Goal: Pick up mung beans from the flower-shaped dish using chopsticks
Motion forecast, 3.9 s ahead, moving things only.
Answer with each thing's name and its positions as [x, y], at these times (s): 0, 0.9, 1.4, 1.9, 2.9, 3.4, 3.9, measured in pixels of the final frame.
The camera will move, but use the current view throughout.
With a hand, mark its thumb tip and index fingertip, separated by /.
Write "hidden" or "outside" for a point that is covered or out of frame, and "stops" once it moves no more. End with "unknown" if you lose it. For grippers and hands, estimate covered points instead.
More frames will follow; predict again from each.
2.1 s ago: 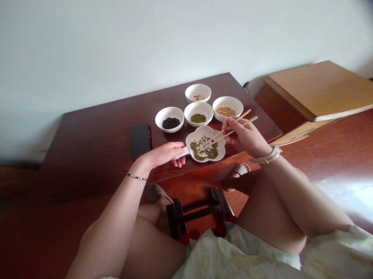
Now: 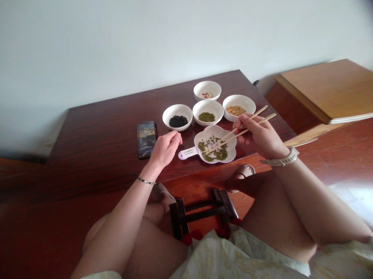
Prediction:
pair of wooden chopsticks: [239, 132] [251, 111] [253, 107] [257, 107] hidden [259, 106] [249, 117]
left hand: [181, 135]/[180, 145] [188, 140]/[183, 153] [199, 149]/[190, 158] [205, 152]/[193, 163] [201, 154]/[189, 165] [199, 152]/[188, 163] [195, 148]/[184, 159]
right hand: [234, 112]/[238, 128] [253, 90]/[256, 106] [258, 85]/[256, 102] [265, 85]/[261, 102] unknown

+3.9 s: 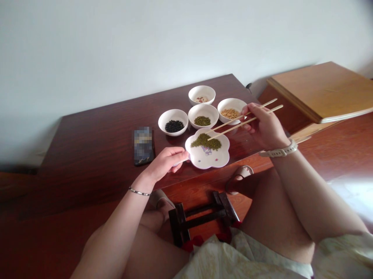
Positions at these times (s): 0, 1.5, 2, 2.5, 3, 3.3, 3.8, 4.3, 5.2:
flower-shaped dish with handle: [207, 149] [207, 155] stops
pair of wooden chopsticks: [244, 120] [245, 117] [245, 117] [235, 128] [233, 129] [233, 128] [233, 127] [231, 128] [230, 129]
right hand: [244, 100]/[251, 111] [245, 99]/[248, 112] [244, 101]/[247, 113] [228, 111]/[235, 124] [225, 113]/[232, 125] [226, 113]/[234, 124] [226, 112]/[233, 124] [223, 113]/[230, 125] [221, 115]/[228, 126]

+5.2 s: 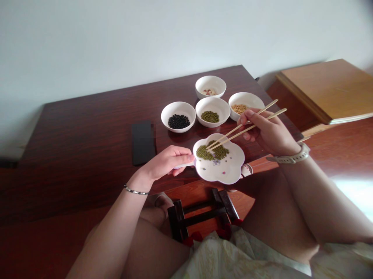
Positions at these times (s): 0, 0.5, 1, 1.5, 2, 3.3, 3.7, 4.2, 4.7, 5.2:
right hand: [238, 110]/[243, 124] [246, 105]/[247, 122] [244, 106]/[247, 122] [239, 109]/[242, 126] [244, 106]/[247, 122] [237, 110]/[243, 123] stops

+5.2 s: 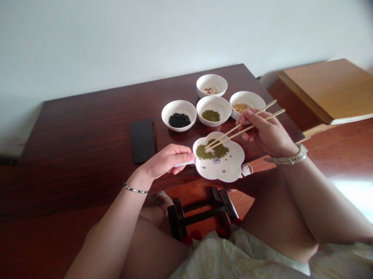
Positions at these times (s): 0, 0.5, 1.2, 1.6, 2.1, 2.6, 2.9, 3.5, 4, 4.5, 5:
pair of wooden chopsticks: [243, 127] [251, 120] [248, 124] [244, 127] [242, 129] [247, 124] [260, 112] [244, 127] stops
right hand: [239, 108]/[242, 126] [253, 99]/[256, 114] [248, 100]/[251, 118] [238, 109]/[242, 124] [238, 108]/[241, 125] [245, 103]/[250, 120] [263, 91]/[267, 108] [239, 108]/[245, 123] [240, 108]/[244, 124] [238, 109]/[243, 123] [237, 110]/[244, 123]

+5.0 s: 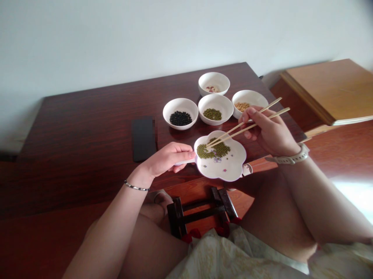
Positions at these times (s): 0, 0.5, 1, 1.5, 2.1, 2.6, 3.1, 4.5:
flower-shaped dish with handle: [220, 156] [220, 156] [220, 156] [220, 156] [220, 156] [220, 155] [221, 157] [224, 149]
pair of wooden chopsticks: [247, 125] [246, 125] [246, 125] [248, 125] [245, 126] [246, 125] [255, 120] [266, 126]
left hand: [200, 154]/[189, 165] [200, 155]/[188, 165] [200, 154]/[188, 165] [200, 155]/[188, 165] [199, 154]/[188, 165] [198, 154]/[187, 165] [198, 155]/[189, 166] [211, 158]/[205, 171]
right hand: [240, 108]/[246, 121] [239, 108]/[245, 122] [240, 107]/[244, 122] [240, 107]/[245, 122] [242, 105]/[245, 122] [242, 106]/[245, 122] [256, 99]/[257, 116] [272, 103]/[271, 120]

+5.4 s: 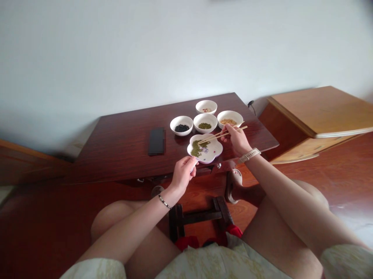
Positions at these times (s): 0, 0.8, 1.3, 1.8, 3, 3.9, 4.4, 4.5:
pair of wooden chopsticks: [223, 134] [219, 137] [220, 136] [231, 121] [224, 134] [222, 135] [224, 132] [225, 132]
right hand: [220, 120]/[227, 130] [218, 122]/[221, 133] [220, 125]/[224, 132] [232, 109]/[236, 119] [222, 122]/[227, 130] [219, 122]/[225, 131] [222, 121]/[227, 128] [224, 119]/[228, 127]

